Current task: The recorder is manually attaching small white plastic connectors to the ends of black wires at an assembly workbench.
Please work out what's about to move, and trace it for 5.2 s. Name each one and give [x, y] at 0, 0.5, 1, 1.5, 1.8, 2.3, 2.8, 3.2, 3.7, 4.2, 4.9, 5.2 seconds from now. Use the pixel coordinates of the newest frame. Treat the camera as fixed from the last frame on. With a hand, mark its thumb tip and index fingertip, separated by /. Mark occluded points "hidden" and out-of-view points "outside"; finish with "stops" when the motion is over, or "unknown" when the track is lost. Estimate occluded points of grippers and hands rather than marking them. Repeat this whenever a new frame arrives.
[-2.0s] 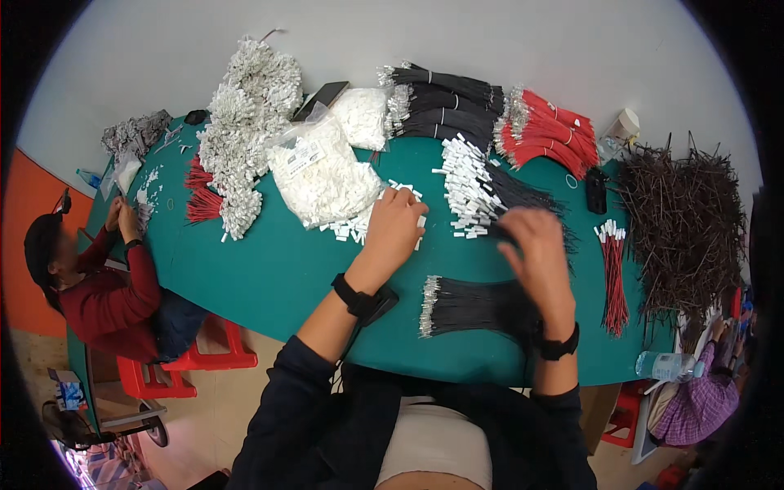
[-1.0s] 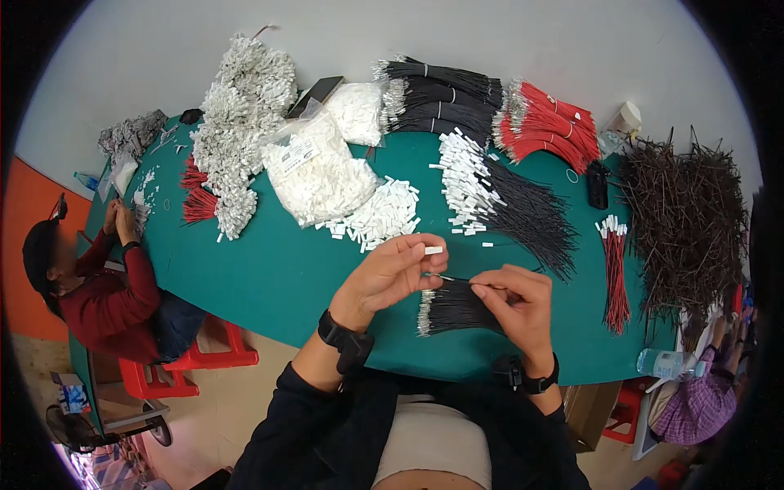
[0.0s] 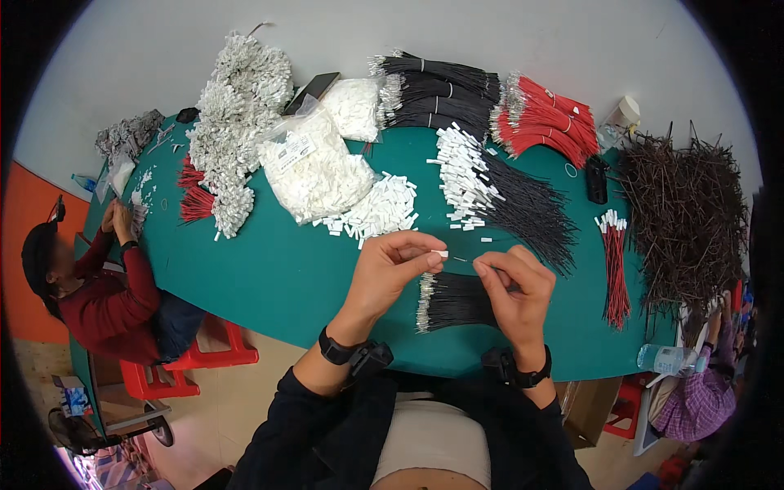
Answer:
small white plastic connector: hidden hidden hidden hidden hidden hidden hidden [428, 250] [437, 255] [440, 259] [446, 268] [445, 267]
left hand: [437, 257]/[441, 246] [438, 260]/[440, 246] [438, 261]/[440, 249] [444, 269]/[445, 258] [443, 268]/[443, 257] [405, 247]/[408, 234] [388, 263]/[390, 255] [423, 250]/[428, 240] [432, 260]/[436, 249] [435, 264]/[437, 254] [440, 270]/[444, 262] [440, 270]/[442, 263]
right hand: [477, 265]/[481, 261] [477, 265]/[482, 263] [474, 266]/[477, 262] [468, 267]/[473, 264] [463, 268]/[467, 265] [503, 223]/[505, 212] [460, 290]/[463, 284] [469, 272]/[471, 265] [469, 269]/[472, 259] [470, 270]/[473, 263] [464, 274]/[467, 266] [463, 274]/[465, 267]

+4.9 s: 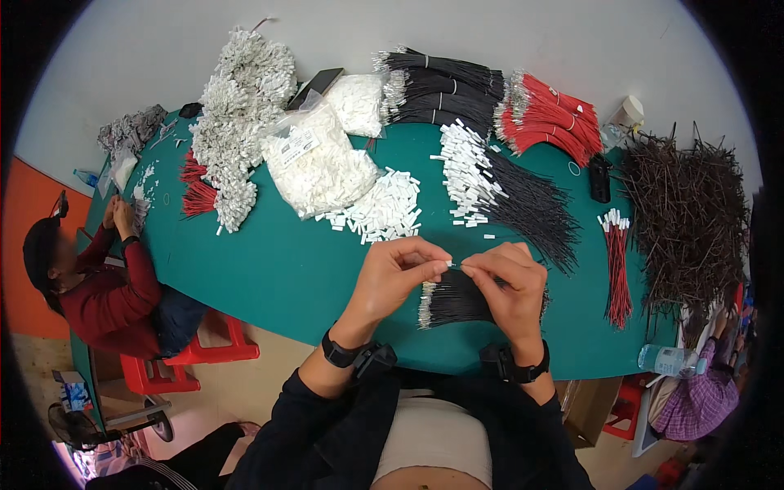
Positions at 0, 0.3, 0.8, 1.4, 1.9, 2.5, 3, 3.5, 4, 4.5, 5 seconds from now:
small white plastic connector: hidden hidden hidden hidden hidden [442, 242] [443, 247] [442, 245] [441, 247] [446, 255] [452, 260]
left hand: [442, 265]/[446, 258] [442, 266]/[445, 259] [444, 269]/[448, 262] [415, 216]/[416, 206] [431, 209]/[429, 204] [430, 235]/[436, 231] [433, 241]/[435, 240] [431, 243]/[436, 237] [435, 250]/[438, 237] [440, 261]/[441, 250] [446, 266]/[448, 257]
right hand: [467, 270]/[470, 262] [466, 270]/[468, 263] [462, 272]/[465, 266] [505, 230]/[507, 220] [462, 281]/[462, 278] [480, 259]/[481, 252] [478, 260]/[479, 253] unknown

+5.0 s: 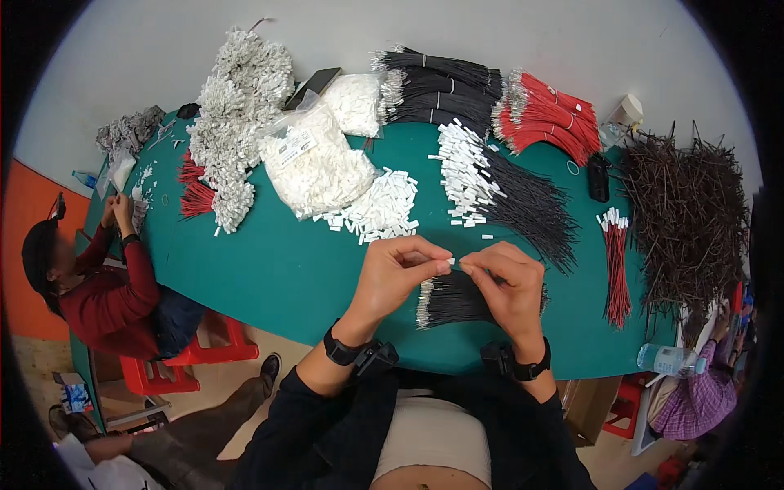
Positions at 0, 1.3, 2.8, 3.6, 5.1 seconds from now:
left hand: [443, 266]/[445, 258] [388, 250]/[393, 237] [434, 255]/[435, 245] stops
right hand: [466, 268]/[467, 260] [456, 288]/[459, 285] [474, 264]/[476, 257] [471, 267]/[473, 259] [484, 258]/[481, 252]

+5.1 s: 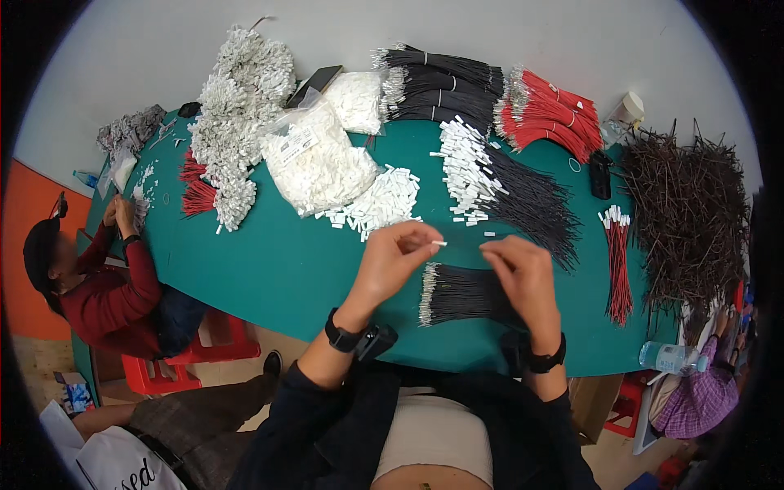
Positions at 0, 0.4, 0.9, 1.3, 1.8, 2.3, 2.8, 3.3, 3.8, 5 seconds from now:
left hand: [440, 250]/[441, 240] [418, 224]/[419, 215] [417, 231]/[419, 224] [416, 221]/[416, 217] [431, 247]/[444, 239] [434, 251]/[445, 242] [432, 249]/[443, 241] [425, 247]/[428, 236] [430, 247]/[430, 242] [440, 264]/[443, 253]
right hand: [488, 255]/[486, 249] [479, 270]/[478, 258] [460, 284]/[463, 282] [463, 273]/[467, 271] [473, 261]/[475, 254] [475, 265]/[478, 255] [477, 264]/[479, 255] [479, 264]/[481, 257] [476, 264]/[478, 259] [469, 266]/[470, 258]

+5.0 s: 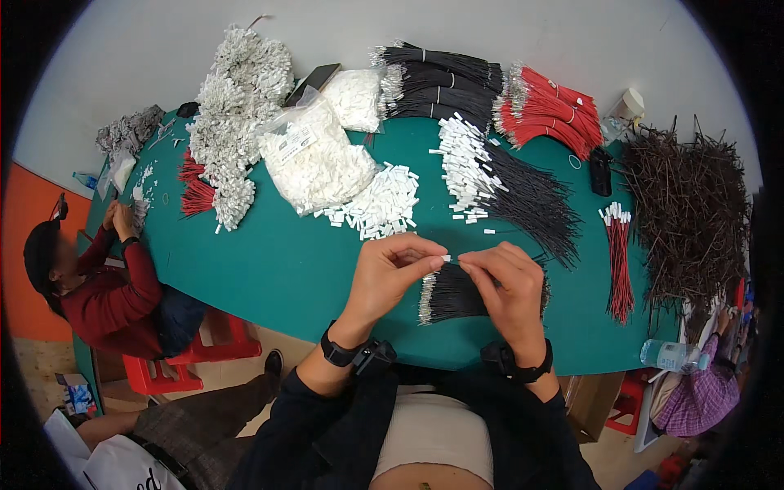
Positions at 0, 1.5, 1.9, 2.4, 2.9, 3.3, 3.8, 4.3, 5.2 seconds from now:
small white plastic connector: hidden hidden [430, 230] [435, 244] [441, 250] [441, 251] [444, 256] [446, 261] hidden
black wire with metal terminal: hidden hidden [454, 280] [465, 264] [469, 259] [466, 258] [458, 258] [455, 262] hidden
left hand: [438, 261]/[440, 251] [424, 214]/[426, 210] [425, 232]/[437, 217] [430, 241]/[436, 233] [431, 246]/[433, 243] [432, 246]/[432, 245] [434, 251]/[432, 249] [440, 256]/[436, 255] [404, 227]/[411, 217]
right hand: [467, 264]/[467, 255] [456, 277]/[459, 274] [458, 280]/[459, 278] [472, 268]/[474, 260] [477, 263]/[480, 255] [474, 262]/[477, 254] [466, 264]/[467, 256] [464, 267]/[462, 258] [493, 240]/[495, 226]

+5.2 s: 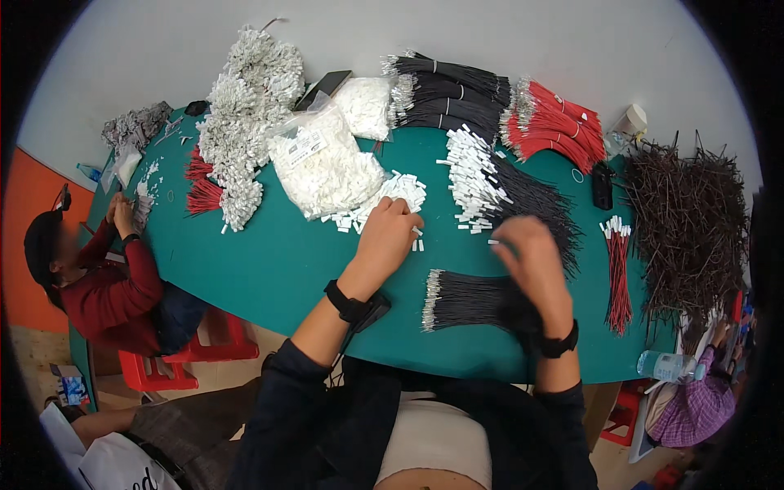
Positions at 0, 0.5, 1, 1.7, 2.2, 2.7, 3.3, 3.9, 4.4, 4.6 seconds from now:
small white plastic connector: hidden hidden [410, 218] [444, 252] [445, 253] [443, 255] [448, 262] [452, 266] [454, 230] hidden
black wire with metal terminal: hidden hidden [464, 263] [471, 259] [470, 259] [467, 262] [461, 265] [459, 268] [489, 237] hidden
left hand: [411, 234]/[418, 225] [422, 226]/[422, 220] [406, 219]/[409, 213] [440, 256]/[445, 244] [435, 256]/[442, 245] [436, 260]/[439, 245] [442, 268]/[442, 258] [446, 270]/[446, 263] [423, 244]/[424, 229] [419, 249]/[421, 231]
right hand: [498, 250]/[501, 236] [461, 287]/[463, 282] [470, 269]/[472, 260] [479, 265]/[481, 254] [478, 263]/[482, 255] [475, 267]/[477, 260] [468, 270]/[471, 263] [467, 271]/[467, 264] [502, 245]/[501, 238] [526, 198]/[527, 184]

